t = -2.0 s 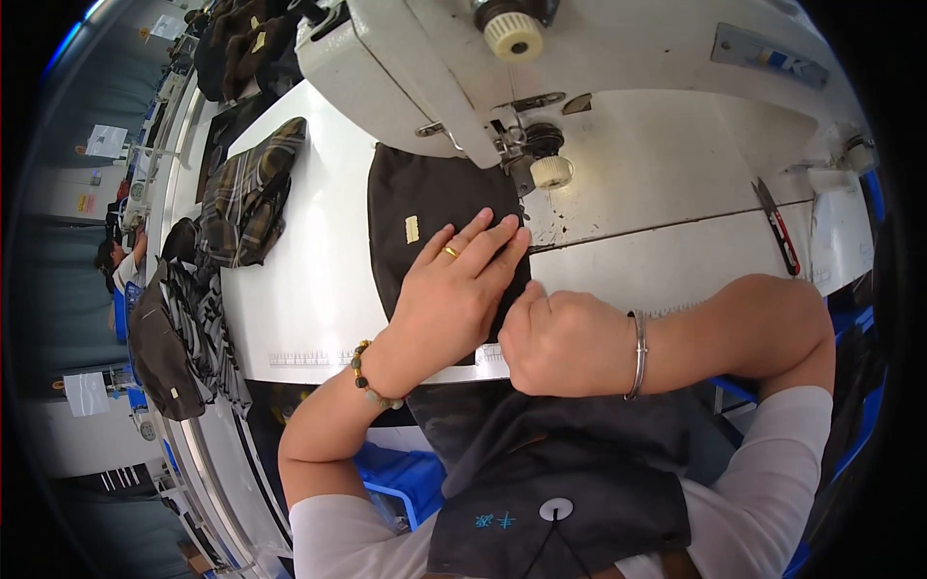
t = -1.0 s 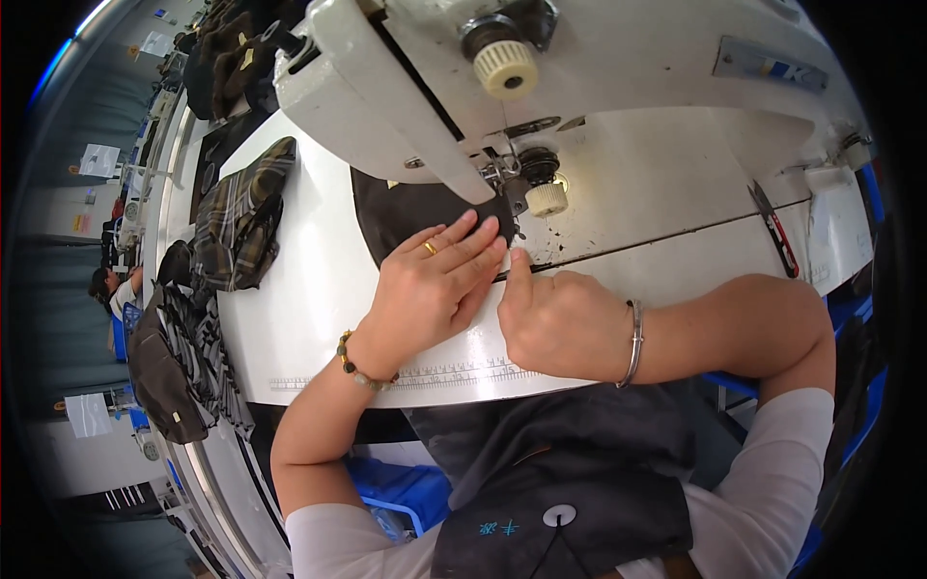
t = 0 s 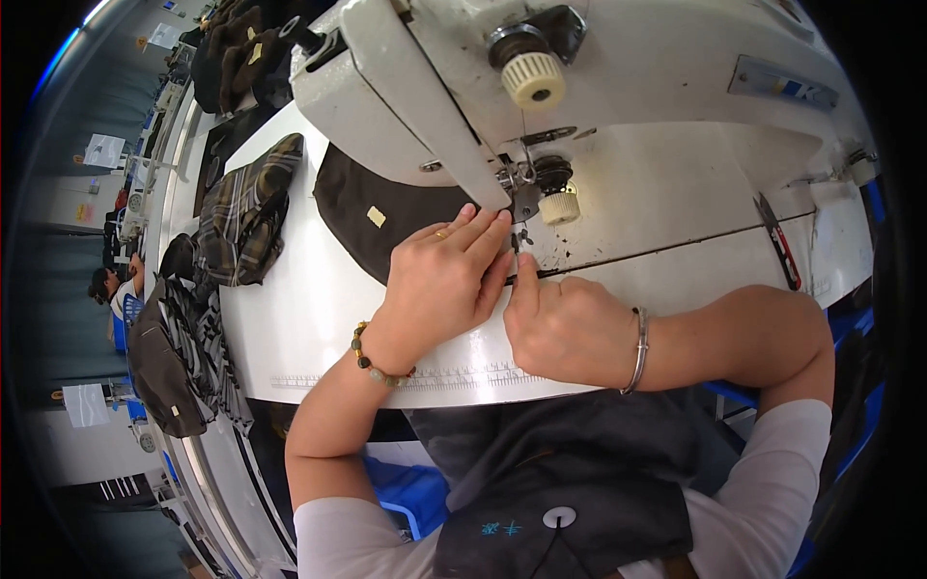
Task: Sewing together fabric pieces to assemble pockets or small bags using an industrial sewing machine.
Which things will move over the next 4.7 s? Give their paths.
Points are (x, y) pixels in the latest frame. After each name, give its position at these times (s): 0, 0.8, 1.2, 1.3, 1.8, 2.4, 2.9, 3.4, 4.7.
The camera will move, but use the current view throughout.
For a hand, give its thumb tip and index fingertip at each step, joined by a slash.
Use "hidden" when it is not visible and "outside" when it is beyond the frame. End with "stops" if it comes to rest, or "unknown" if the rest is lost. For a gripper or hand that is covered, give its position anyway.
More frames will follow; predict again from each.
dark brown lined fabric panel with end tabs: (401, 214) (403, 254) (405, 241) (398, 248) (385, 404) hidden hidden hidden hidden
left hand: (502, 255)/(504, 217) (520, 278)/(515, 235) (525, 268)/(518, 227) (522, 270)/(516, 228) (519, 373)/(529, 351) (432, 345)/(429, 321) (442, 347)/(437, 324) (439, 344)/(433, 322) (455, 344)/(456, 335)
right hand: (541, 320)/(541, 288) (548, 350)/(539, 310) (549, 343)/(542, 307) (548, 344)/(544, 310) (541, 355)/(546, 307) unknown

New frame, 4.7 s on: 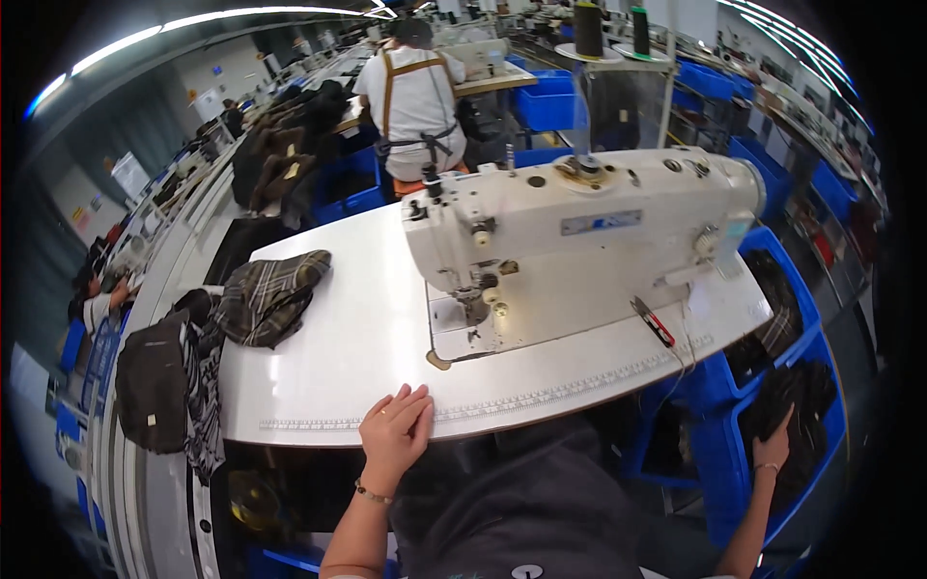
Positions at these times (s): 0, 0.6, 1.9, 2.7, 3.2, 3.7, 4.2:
plaid fabric piece: hidden hidden (402, 382) (404, 388) (422, 385) (487, 398) (492, 392)
dark brown fabric piece with sticker: (152, 384) (152, 384) (152, 384) (150, 411) (339, 403) (413, 403) (405, 403)
left hand: (426, 406)/(427, 400) (333, 349)/(333, 338) (305, 377)/(306, 363) (101, 384)/(100, 385) (314, 335)/(321, 330) (412, 349)/(408, 345) (391, 344)/(386, 344)
right hand: (761, 442)/(796, 400) (745, 349)/(749, 326) (472, 352)/(459, 329) (467, 362)/(462, 353) (458, 372)/(452, 374) (452, 374)/(459, 370) (448, 368)/(466, 367)

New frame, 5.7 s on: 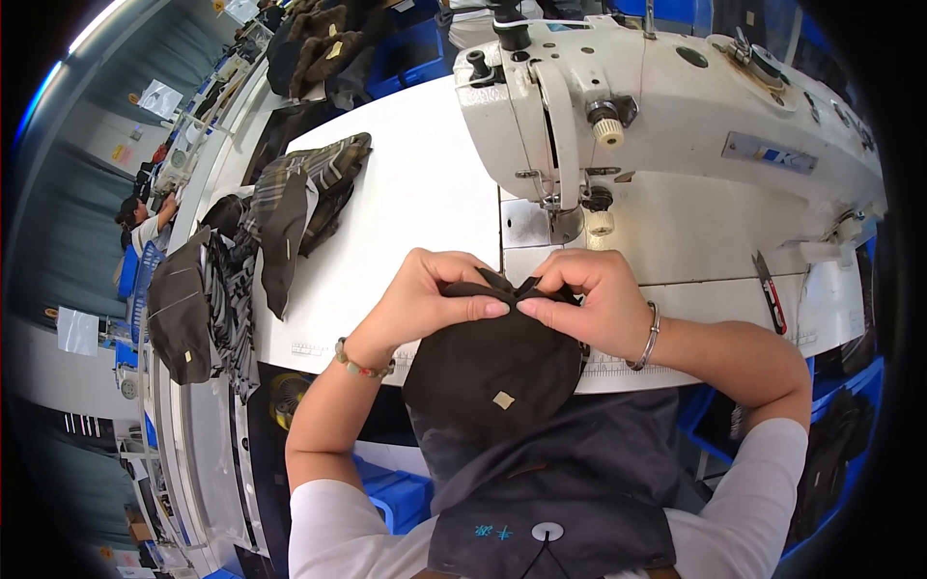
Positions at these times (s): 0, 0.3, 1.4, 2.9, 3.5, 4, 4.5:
plaid fabric piece: (582, 355) (560, 334) (490, 271) (514, 290) (509, 259) (443, 322) (334, 511)
dark brown fabric piece with sticker: (492, 365) (493, 354) (457, 357) (456, 340) (461, 359) (504, 363) (530, 330)
left hand: (497, 307)/(494, 299) (503, 299)/(493, 289) (432, 297)/(429, 275) (446, 248)/(458, 243) (472, 274)/(475, 257) (439, 306)/(440, 301) (320, 534)/(325, 543)
right hand: (529, 311)/(543, 302) (539, 290)/(551, 281) (536, 260)/(521, 273) (546, 339)/(541, 333) (537, 318)/(540, 293) (549, 300)/(550, 289) (560, 263)/(555, 260)

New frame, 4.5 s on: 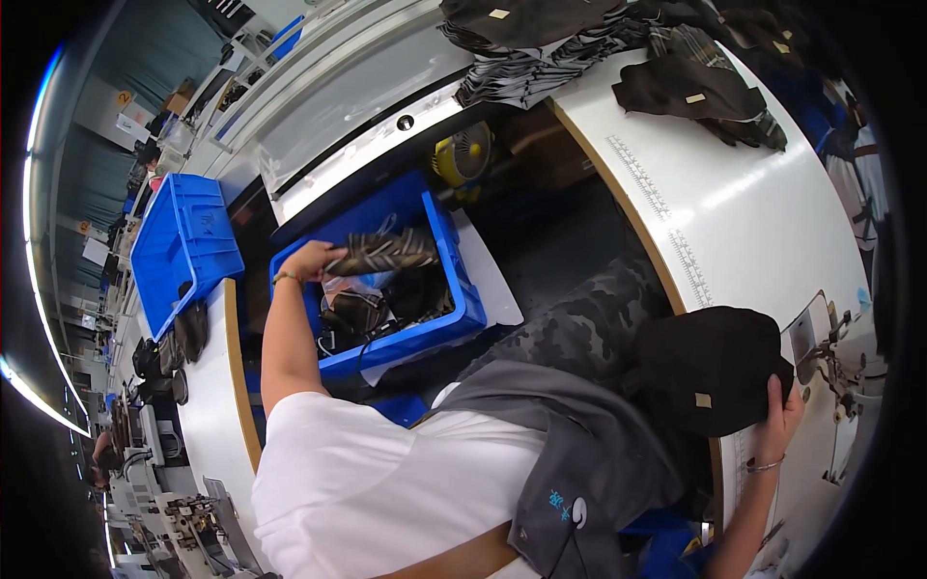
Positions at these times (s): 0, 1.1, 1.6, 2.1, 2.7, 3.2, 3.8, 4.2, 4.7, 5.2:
dark brown fabric piece with sticker: (710, 369) (709, 377) (711, 376) (712, 377) (713, 375) (712, 379) (745, 363) (760, 323) (722, 327) (714, 367)
plaid fabric piece: (695, 51) (695, 51) (700, 76) (691, 79) (693, 82) outside (759, 298) (772, 292) (743, 294) (720, 308)
left hand: (348, 253)/(339, 263) (733, 132)/(748, 104) (743, 119)/(736, 107) (718, 106)/(712, 96) (715, 85)/(706, 80) outside/(761, 6) (787, 329)/(768, 335) (786, 301)/(791, 278) (742, 320)/(752, 303) (733, 334)/(747, 324)
right hand: (775, 376)/(768, 367) (756, 375)/(751, 387) (751, 374)/(745, 384) (749, 375)/(744, 390) (748, 372)/(740, 382) (746, 377)/(738, 382) (779, 363)/(747, 380) (778, 373)/(759, 400) (790, 356)/(764, 389) (760, 373)/(752, 387)

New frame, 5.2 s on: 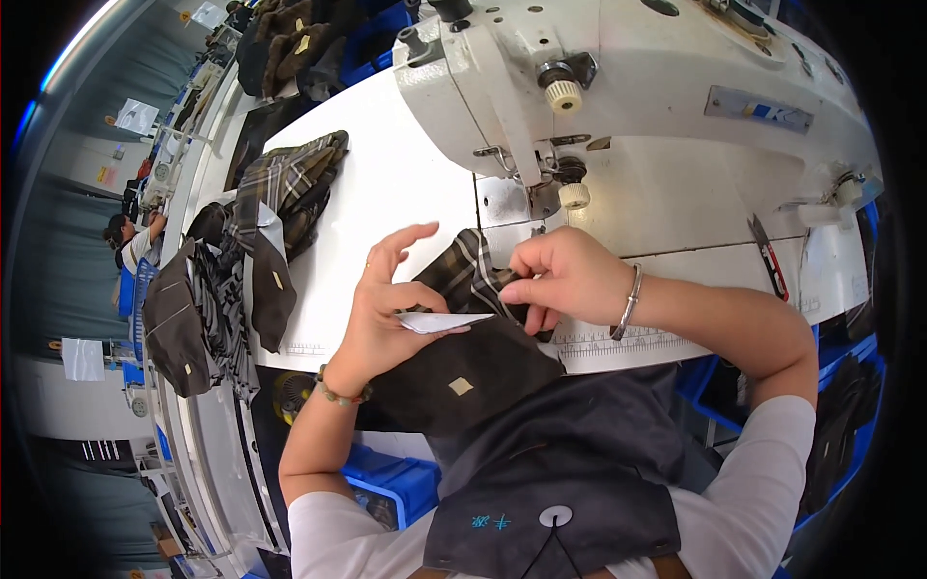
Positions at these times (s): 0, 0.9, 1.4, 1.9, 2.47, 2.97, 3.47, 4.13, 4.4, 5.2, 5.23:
dark brown fabric piece with sticker: (463, 369) (465, 353) (477, 354) (481, 360) (482, 360) (482, 357) (472, 351) (464, 353) (476, 372) (422, 340) (422, 331)
plaid fabric piece: (466, 275) (448, 275) (488, 292) (483, 299) hidden hidden hidden (474, 305) (479, 331) hidden hidden
left hand: (452, 320)/(441, 308) (446, 333)/(438, 312) (473, 325)/(453, 316) (491, 320)/(478, 301) (495, 323)/(484, 309) (498, 315)/(486, 306) (454, 309)/(442, 307) (436, 298)/(431, 294) (428, 352)/(445, 350) (465, 253)/(456, 250) (469, 241)/(459, 238)
right hand: (503, 298)/(521, 305) (508, 312)/(531, 299) (512, 315)/(532, 312) (515, 319)/(543, 311) (517, 319)/(543, 308) (515, 319)/(540, 310) (516, 326)/(541, 311) (520, 320)/(518, 313) (533, 333)/(530, 336) (522, 322)/(492, 317) (522, 312)/(494, 307)

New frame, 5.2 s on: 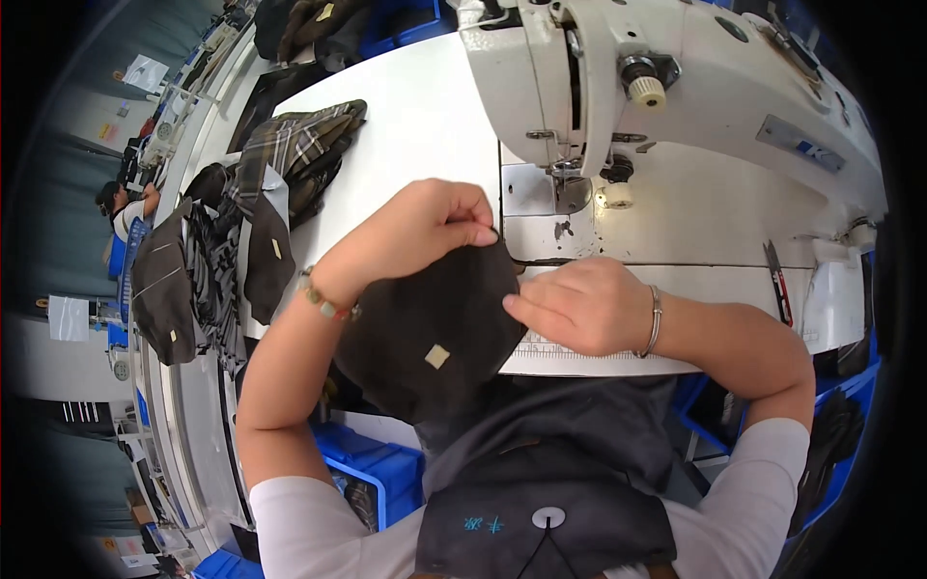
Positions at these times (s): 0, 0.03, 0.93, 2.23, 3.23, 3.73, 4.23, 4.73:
dark brown fabric piece with sticker: (432, 326) (432, 316) (464, 240) (428, 198) (434, 220) (430, 217) (451, 221) (445, 232)
plaid fabric piece: hidden hidden (480, 292) (470, 278) hidden hidden (494, 322) (510, 329)
left hand: (485, 239)/(475, 235) (490, 228)/(480, 223) (528, 162)/(524, 159) (537, 221)/(545, 203) (535, 247)/(551, 222) (533, 229)/(551, 203) (517, 241)/(542, 222) (536, 237)/(550, 223)
right hand: (538, 318)/(510, 310) (540, 308)/(513, 300) (580, 250)/(582, 241) (561, 285)/(549, 253) (553, 285)/(556, 271) (560, 272)/(552, 244) (537, 297)/(550, 257) (544, 296)/(555, 251)

